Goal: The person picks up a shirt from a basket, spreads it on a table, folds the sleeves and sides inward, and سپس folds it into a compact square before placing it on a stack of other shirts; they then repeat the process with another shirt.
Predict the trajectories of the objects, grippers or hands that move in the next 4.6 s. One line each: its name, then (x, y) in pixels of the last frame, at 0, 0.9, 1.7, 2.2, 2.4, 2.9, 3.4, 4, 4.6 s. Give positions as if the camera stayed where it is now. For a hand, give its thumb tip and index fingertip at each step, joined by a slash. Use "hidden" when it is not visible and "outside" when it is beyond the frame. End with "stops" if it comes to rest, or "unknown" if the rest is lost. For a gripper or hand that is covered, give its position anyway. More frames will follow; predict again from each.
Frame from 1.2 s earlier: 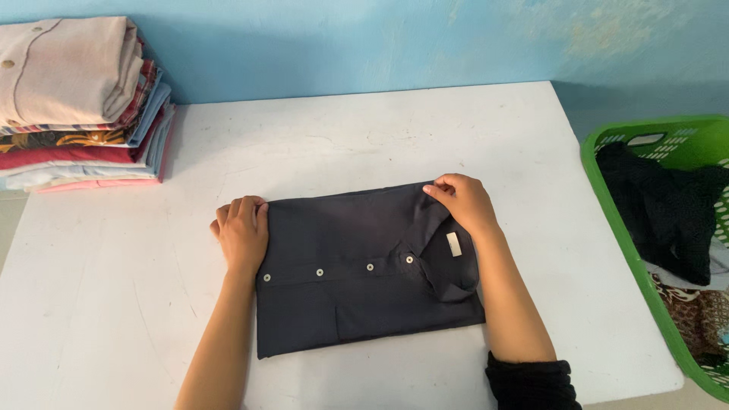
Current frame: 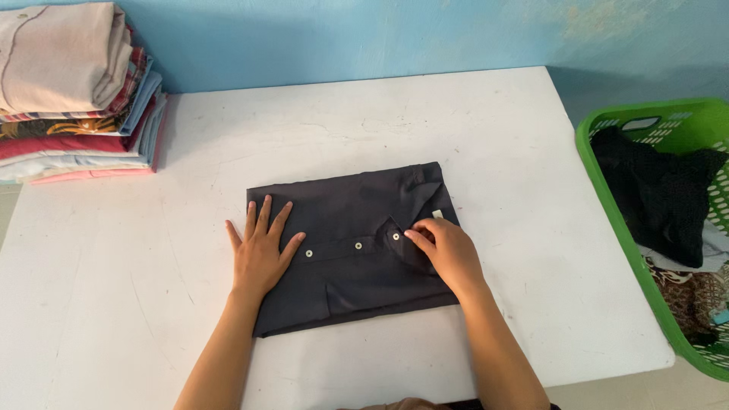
dark navy button-up shirt: (351, 248) (354, 252) (349, 250) (337, 252) (334, 251) (337, 256) (382, 242) (383, 241) (392, 244)
left hand: (305, 235)/(287, 205) (303, 239)/(284, 204) (258, 249)/(239, 255) (260, 240)/(257, 219) (261, 243)/(256, 217) (270, 240)/(264, 206) (383, 224)/(366, 177) (423, 240)/(408, 195) (376, 192)/(380, 164)
right hand: (409, 231)/(415, 228) (382, 220)/(391, 205) (369, 235)/(370, 202) (335, 259)/(331, 224) (332, 262)/(325, 231) (378, 232)/(379, 196) (377, 274)/(377, 219) (416, 252)/(418, 202) (427, 227)/(439, 191)

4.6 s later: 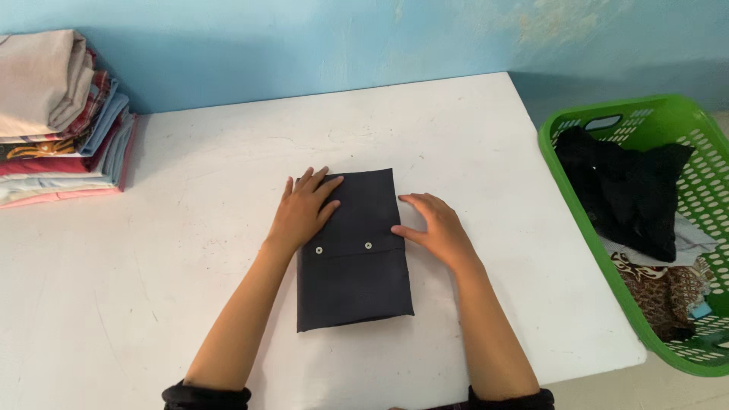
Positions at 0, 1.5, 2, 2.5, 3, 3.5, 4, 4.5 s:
dark navy button-up shirt: (352, 251) (328, 280) (283, 274) outside outside outside stops
left hand: (339, 201)/(340, 174) (273, 294)/(243, 291) (201, 295)/(181, 264) outside outside outside (120, 199)/(82, 166) (367, 212)/(365, 178)
right hand: (389, 232)/(401, 197) (376, 259)/(407, 250) (329, 237)/(342, 201) (59, 86)/(94, 31) (12, 45)/(57, 15) (38, 66)/(86, 39) (157, 202)/(170, 166) (368, 222)/(370, 186)

